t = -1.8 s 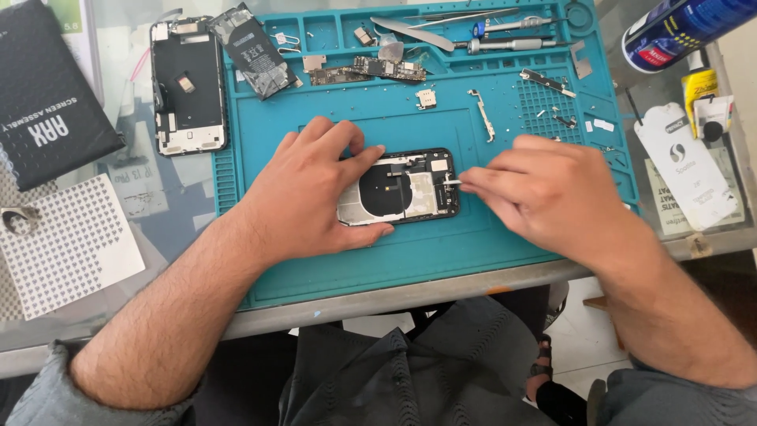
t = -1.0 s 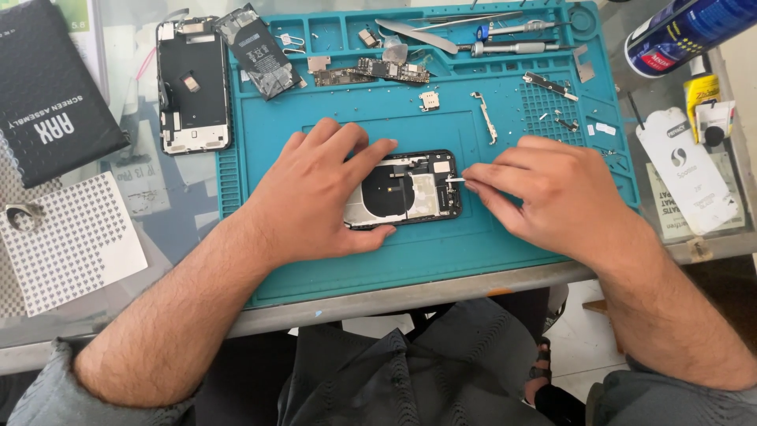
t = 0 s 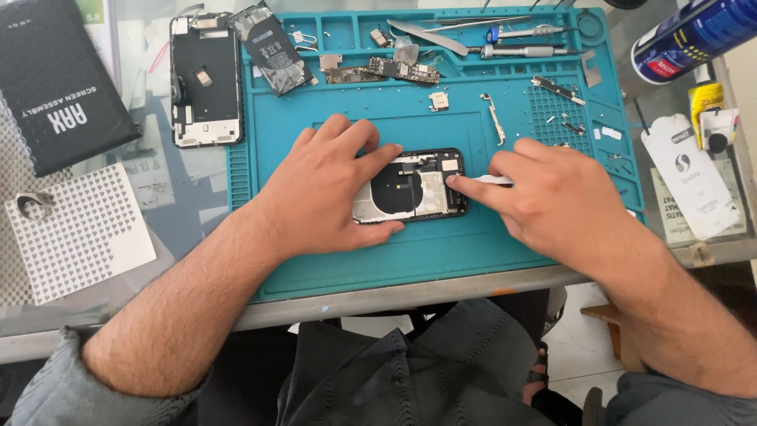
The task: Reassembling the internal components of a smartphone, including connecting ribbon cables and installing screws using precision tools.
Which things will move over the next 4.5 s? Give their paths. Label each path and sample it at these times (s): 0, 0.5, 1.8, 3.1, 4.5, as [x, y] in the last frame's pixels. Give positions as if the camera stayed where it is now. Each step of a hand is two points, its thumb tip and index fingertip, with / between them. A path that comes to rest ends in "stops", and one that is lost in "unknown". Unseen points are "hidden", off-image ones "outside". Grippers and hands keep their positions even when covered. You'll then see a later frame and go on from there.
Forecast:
silver tweezers: [494, 180] [483, 175] [578, 102] hidden [613, 137]
right hand: [515, 182]/[457, 179] [502, 189]/[453, 178] [590, 128]/[548, 102] [572, 14]/[546, 8] [610, 124]/[604, 99]

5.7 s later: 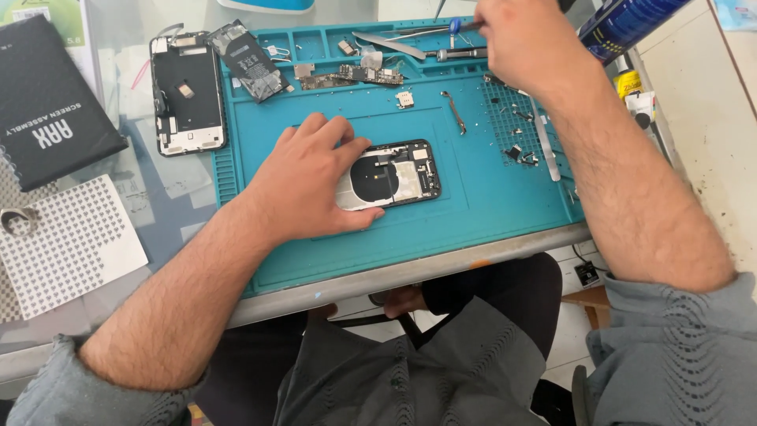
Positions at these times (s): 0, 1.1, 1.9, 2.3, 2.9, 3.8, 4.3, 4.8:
blue-capped precision screwdriver: [474, 25] [460, 130] [454, 132] [451, 136] [451, 137] [459, 134] [541, 47] [500, 55]
right hand: [483, 29]/[478, 29] [438, 153]/[470, 93] [448, 151]/[460, 96] [448, 151]/[458, 99] [443, 158]/[460, 98] [441, 156]/[473, 96] [505, 68]/[522, 36] [485, 68]/[485, 62]

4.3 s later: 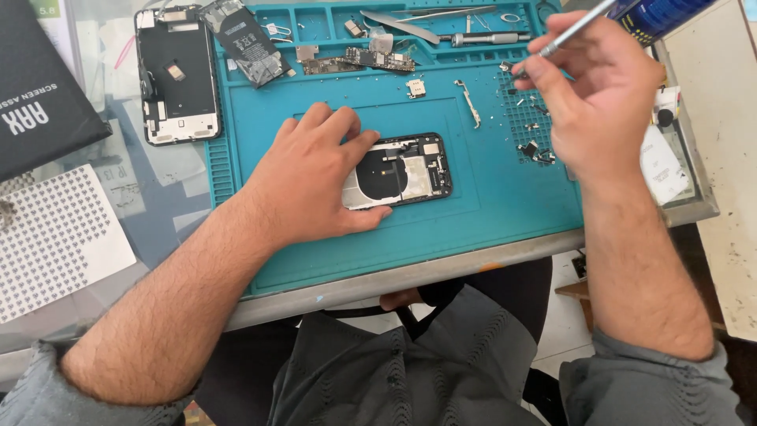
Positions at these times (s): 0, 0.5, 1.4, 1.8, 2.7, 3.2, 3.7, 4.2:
blue-capped precision screwdriver: [568, 34] [520, 42] [569, 44] [495, 147] [474, 169] [468, 138] stops
right hand: [526, 57]/[549, 21] [502, 56]/[503, 50] [528, 64]/[539, 44] [472, 165]/[547, 97] [461, 183]/[499, 134] [449, 157]/[490, 104] [446, 156]/[481, 103] [443, 156]/[475, 105]

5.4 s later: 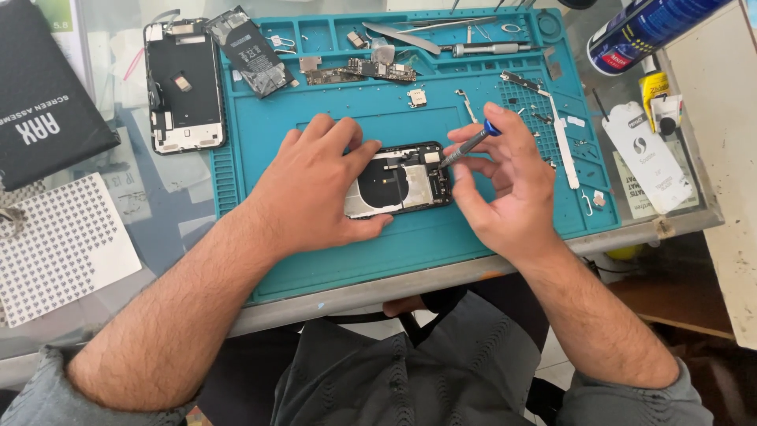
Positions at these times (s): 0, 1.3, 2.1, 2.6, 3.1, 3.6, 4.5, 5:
blue-capped precision screwdriver: [466, 147] [545, 113] [511, 151] [484, 179] [473, 188] [474, 186] stops
right hand: [454, 169]/[486, 111] [529, 124]/[532, 111] [488, 167]/[523, 119] [460, 197]/[512, 146] [459, 198]/[494, 161] [457, 199]/[493, 161] [455, 198]/[493, 145] [461, 196]/[499, 143]

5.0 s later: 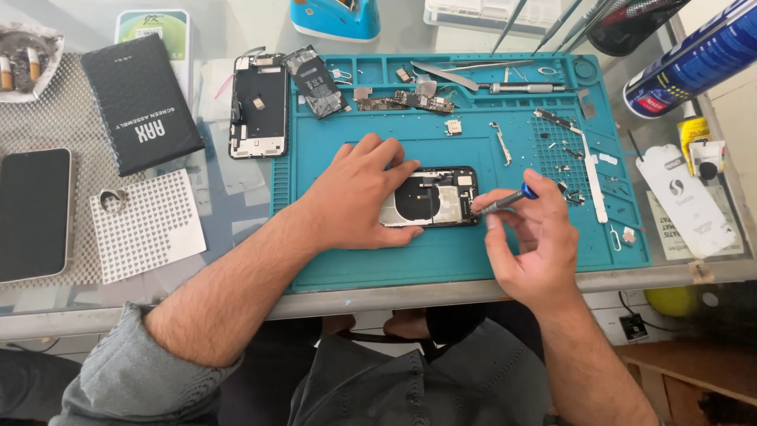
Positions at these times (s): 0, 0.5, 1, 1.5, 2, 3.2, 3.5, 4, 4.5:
blue-capped precision screwdriver: [500, 204] [504, 201] [512, 200] [535, 196] [581, 164] [555, 186] [519, 200] [516, 201] [503, 207]
right hand: [487, 218]/[524, 171] [487, 218]/[529, 168] [494, 221]/[534, 163] [509, 214]/[581, 159] [557, 173]/[563, 160] [528, 199]/[565, 161] [498, 216]/[556, 169] [494, 218]/[547, 172] [496, 220]/[525, 182]

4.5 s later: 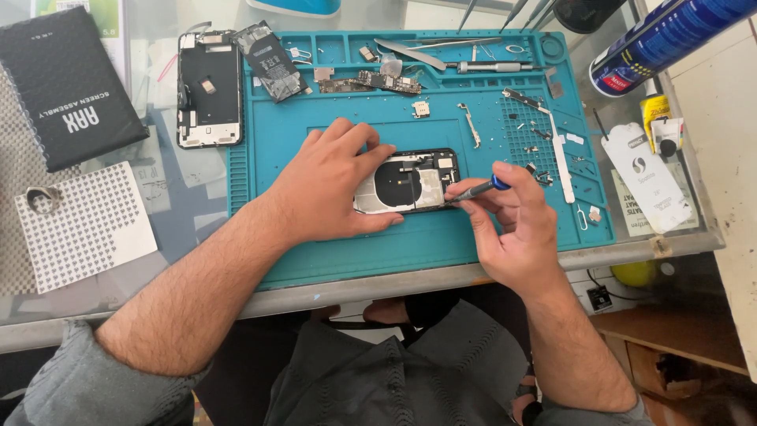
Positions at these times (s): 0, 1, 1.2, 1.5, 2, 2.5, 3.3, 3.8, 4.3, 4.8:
blue-capped precision screwdriver: [474, 192] [478, 190] [478, 187] [479, 186] [487, 183] [487, 182] [531, 148] [561, 147] [572, 149] [580, 59]
left hand: [398, 223]/[392, 149] [398, 224]/[392, 150] [398, 224]/[392, 149] [398, 223]/[392, 149] [398, 224]/[392, 149] [398, 224]/[392, 150] [398, 222]/[392, 150] [398, 223]/[391, 149] [393, 224]/[380, 157] [390, 224]/[379, 158]
right hand: [468, 205]/[496, 165] [470, 204]/[498, 161] [466, 204]/[501, 159] [470, 203]/[505, 156] [465, 200]/[517, 155] [464, 202]/[519, 156] [511, 160]/[519, 146] [534, 155]/[549, 142] [546, 158]/[549, 143] [574, 72]/[568, 56]

